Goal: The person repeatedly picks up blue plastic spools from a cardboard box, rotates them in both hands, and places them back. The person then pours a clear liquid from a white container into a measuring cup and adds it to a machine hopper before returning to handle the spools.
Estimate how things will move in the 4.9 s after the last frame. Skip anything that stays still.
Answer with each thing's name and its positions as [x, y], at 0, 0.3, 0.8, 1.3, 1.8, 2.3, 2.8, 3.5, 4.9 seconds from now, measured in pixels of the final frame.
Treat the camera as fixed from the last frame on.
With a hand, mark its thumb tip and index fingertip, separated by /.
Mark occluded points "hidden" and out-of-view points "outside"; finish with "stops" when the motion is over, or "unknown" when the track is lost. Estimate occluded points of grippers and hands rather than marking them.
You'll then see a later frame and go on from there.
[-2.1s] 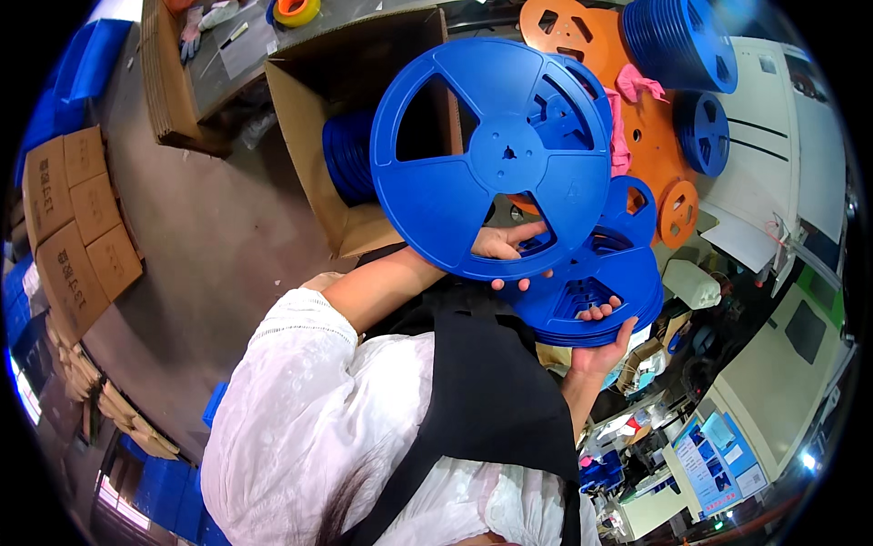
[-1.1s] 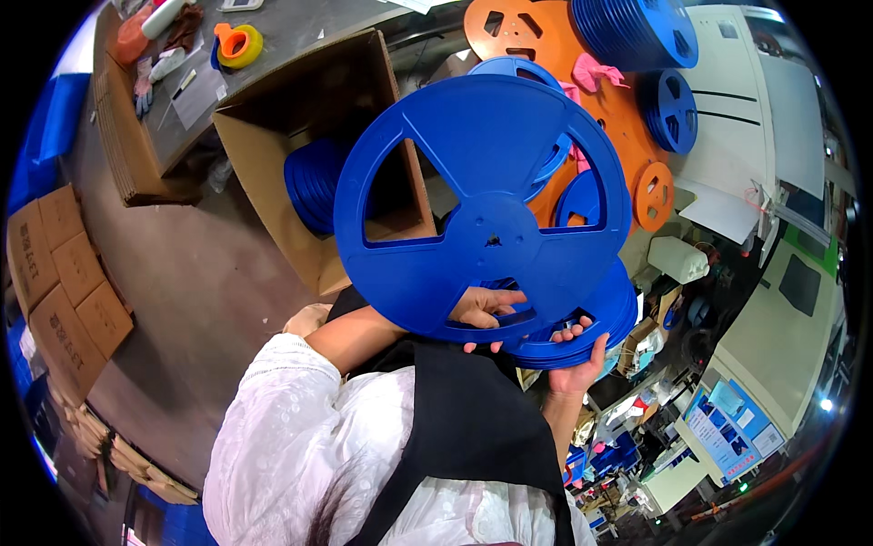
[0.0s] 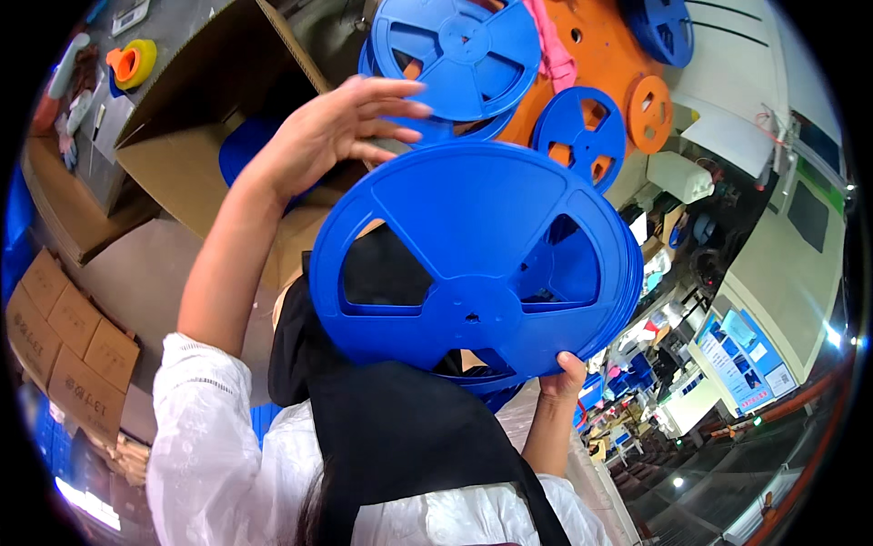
blue plastic spool: [472, 270] [476, 284] [476, 287] [484, 291] [484, 248] [504, 233] [483, 246] [383, 212] hidden
stack of blue plastic spools: [546, 284] [519, 309] [505, 315] [513, 307] [511, 291] [523, 284] [519, 294] [537, 300] [552, 274]
left hand: [366, 81]/[415, 87] [484, 168]/[486, 182] [491, 182]/[493, 192] [499, 191]/[498, 210] [406, 165]/[426, 181] [413, 180]/[421, 149] [357, 217]/[382, 186] [241, 245]/[250, 203] [316, 181]/[314, 156]
right hand: [561, 354]/[565, 317] [548, 367]/[547, 336] [535, 363]/[531, 336] [539, 365]/[534, 336] [546, 317]/[537, 297] [560, 317]/[554, 292] [548, 334]/[546, 303] [576, 331]/[563, 302] [641, 384]/[619, 370]

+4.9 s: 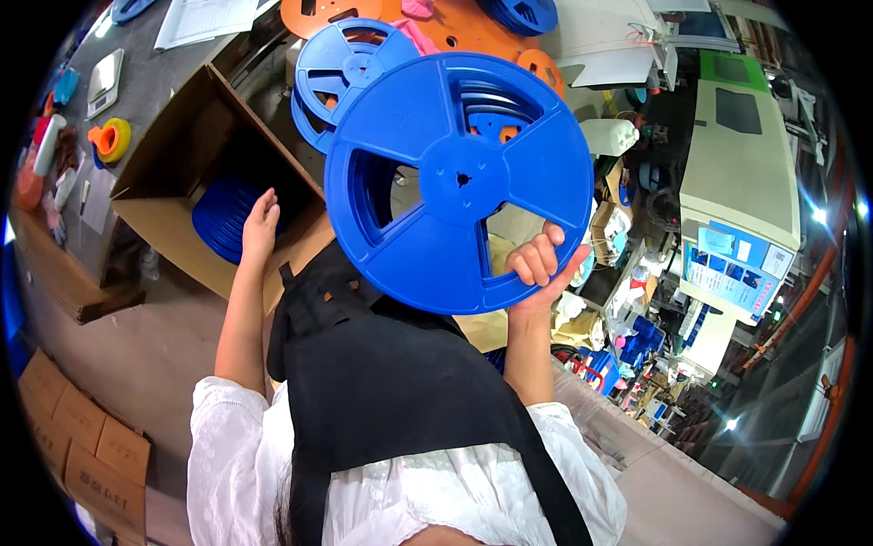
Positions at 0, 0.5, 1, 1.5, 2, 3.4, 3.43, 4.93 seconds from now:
blue plastic spool: [461, 182] [455, 168] [421, 164] [354, 161] [351, 166] [212, 234] [211, 237] hidden
stack of blue plastic spools: [461, 184] [455, 172] [450, 161] [487, 198] [488, 209] [460, 200] [459, 198] [423, 161]
left hand: [276, 205]/[272, 189] [279, 180]/[273, 156] [416, 200]/[390, 149] [326, 190]/[390, 177] [324, 180]/[388, 167] [214, 237]/[240, 222] [215, 237]/[238, 223] [231, 197]/[239, 188]
right hand: [593, 248]/[560, 239] [590, 220]/[558, 205] [505, 209]/[455, 191] [536, 198]/[511, 194] [541, 212]/[517, 200] [526, 203]/[508, 196] [526, 204]/[508, 197] [560, 201]/[529, 182]

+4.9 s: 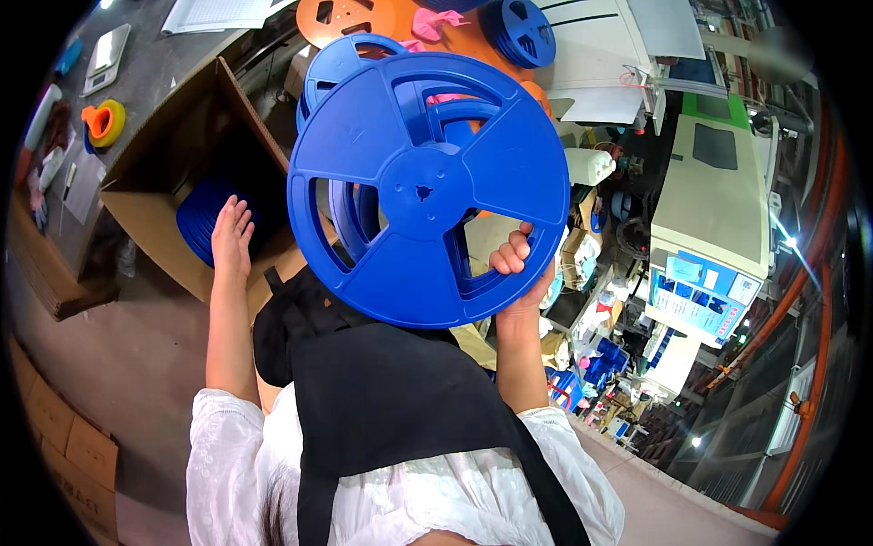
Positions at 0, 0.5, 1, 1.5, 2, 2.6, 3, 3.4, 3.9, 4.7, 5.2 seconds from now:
blue plastic spool: [427, 191] [429, 198] [418, 217] [423, 226] [439, 203] [351, 192] [366, 195] [373, 179] [308, 146] [252, 162] [381, 187]
stack of blue plastic spools: [430, 194] [430, 199] [421, 218] [424, 228] [440, 210] [465, 236] [480, 248] [482, 249] [482, 217] [459, 195] [475, 183]
left hand: [228, 205]/[234, 195] [243, 204]/[239, 186] [391, 247]/[406, 239] [402, 247]/[409, 243] [324, 216]/[311, 220] [351, 225]/[374, 191] [339, 220]/[400, 209] [343, 192]/[407, 185] [281, 184]/[345, 159] [286, 187]/[289, 163] [387, 219]/[359, 166]
right hand: [551, 242]/[527, 223] [548, 243]/[527, 229] [544, 256]/[514, 238] [540, 260]/[515, 246] [542, 243]/[523, 223] [524, 250]/[494, 230] [533, 255]/[509, 245] [535, 255]/[510, 251] [557, 270]/[541, 253] [555, 246]/[541, 226] [524, 233]/[488, 211]

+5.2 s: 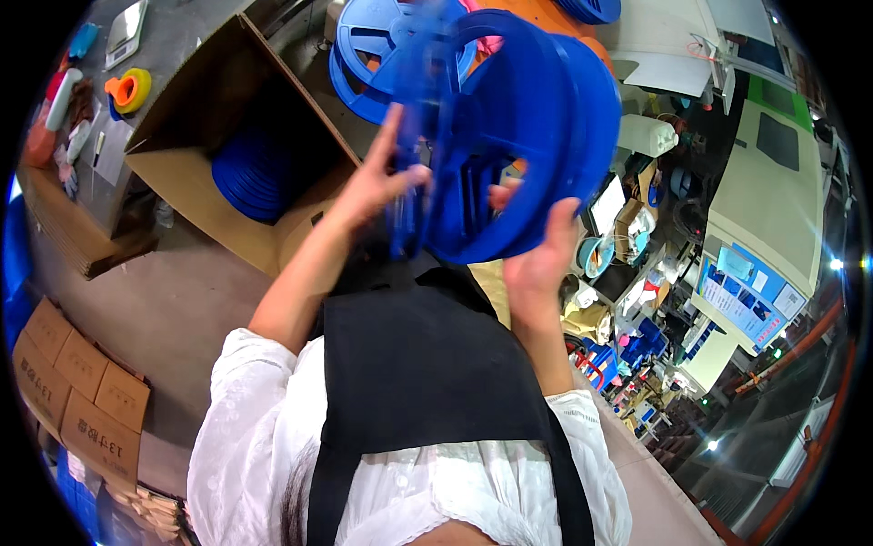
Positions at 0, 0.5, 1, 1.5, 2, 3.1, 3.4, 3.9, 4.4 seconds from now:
blue plastic spool: [420, 136] [383, 133] [387, 129] [352, 130] [260, 132] [360, 120] hidden hidden hidden
stack of blue plastic spools: [525, 139] [543, 202] [533, 203] [540, 186] [550, 174] [520, 135] [443, 140] [428, 147] [384, 132]
left hand: [423, 173]/[397, 113] [368, 163]/[424, 153] [357, 146]/[421, 140] [324, 148]/[388, 135] [232, 187]/[296, 127] [412, 163]/[413, 122] [388, 194]/[415, 160] [396, 184]/[443, 161] [359, 151]/[413, 140]
right hand: [578, 204]/[538, 173] [598, 225]/[578, 203] [605, 234]/[574, 208] [613, 252]/[588, 223] [617, 261]/[609, 240] [546, 215]/[522, 167] [355, 256]/[367, 176] [431, 244]/[422, 161] [573, 183]/[542, 140]

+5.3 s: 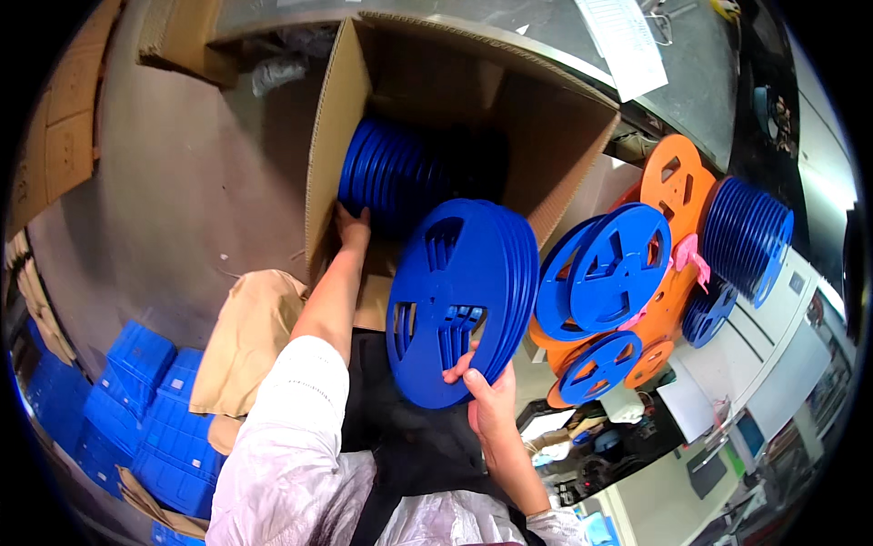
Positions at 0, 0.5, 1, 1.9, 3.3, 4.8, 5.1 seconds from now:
stack of blue plastic spools: [461, 303] [489, 228] [401, 166] hidden hidden hidden hidden
clear measuring cup: hidden hidden hidden hidden hidden [760, 373] [760, 396]
white screw cap: hidden hidden hidden [634, 467] [640, 429] hidden [625, 418]
left hand: [364, 206]/[335, 200] [434, 233]/[421, 208] [427, 267]/[408, 235] [492, 360]/[497, 343] [639, 370]/[638, 361] [689, 397]/[687, 391] [664, 403]/[664, 398]
right hand: [467, 370]/[480, 342] [517, 323]/[516, 293] [448, 267]/[454, 247] [464, 465]/[461, 459] [625, 409]/[622, 410] [760, 380]/[758, 377] [759, 404]/[758, 399]

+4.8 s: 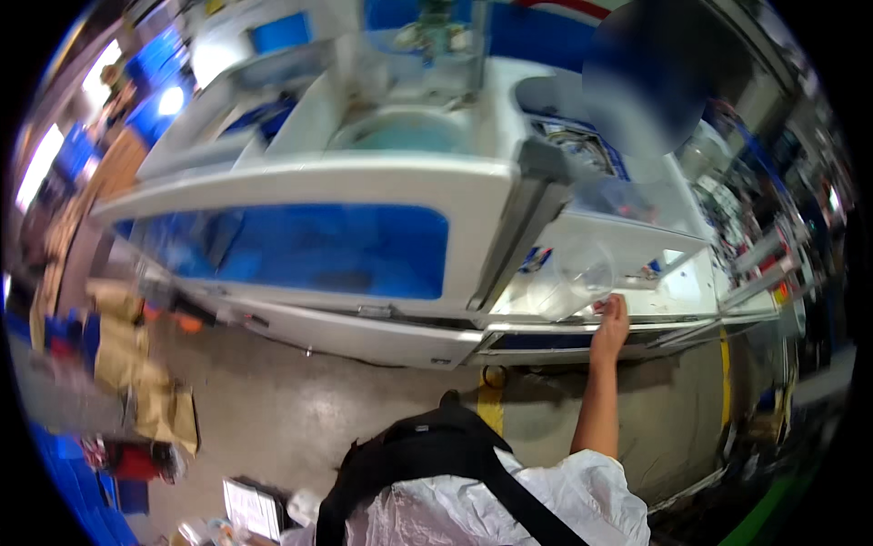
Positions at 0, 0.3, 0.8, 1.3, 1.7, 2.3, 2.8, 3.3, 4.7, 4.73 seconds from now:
clear measuring cup: [580, 277] [607, 298] [338, 465] [329, 464] [342, 461] [334, 469] [343, 480] [332, 481] stops
white screw cap: hidden [343, 533] [343, 533] [349, 537] [349, 532] [344, 536] [350, 531] [344, 540] [337, 492] [337, 490]
left hand: [370, 437]/[375, 432] [382, 493]/[382, 483] [427, 536]/[428, 533] [366, 525]/[347, 526] [352, 517]/[344, 526] [357, 528]/[342, 526] [343, 528]/[359, 538] [344, 537]/[350, 539] [347, 496]/[338, 508] [347, 498]/[341, 507]
right hand: [616, 297]/[607, 299] [654, 327]/[635, 324] [341, 449]/[346, 454] [334, 459]/[334, 457] [342, 454]/[344, 453] [336, 463]/[338, 463] [344, 474]/[345, 472] [340, 480]/[342, 479] [336, 478]/[334, 473] [335, 476]/[333, 471]

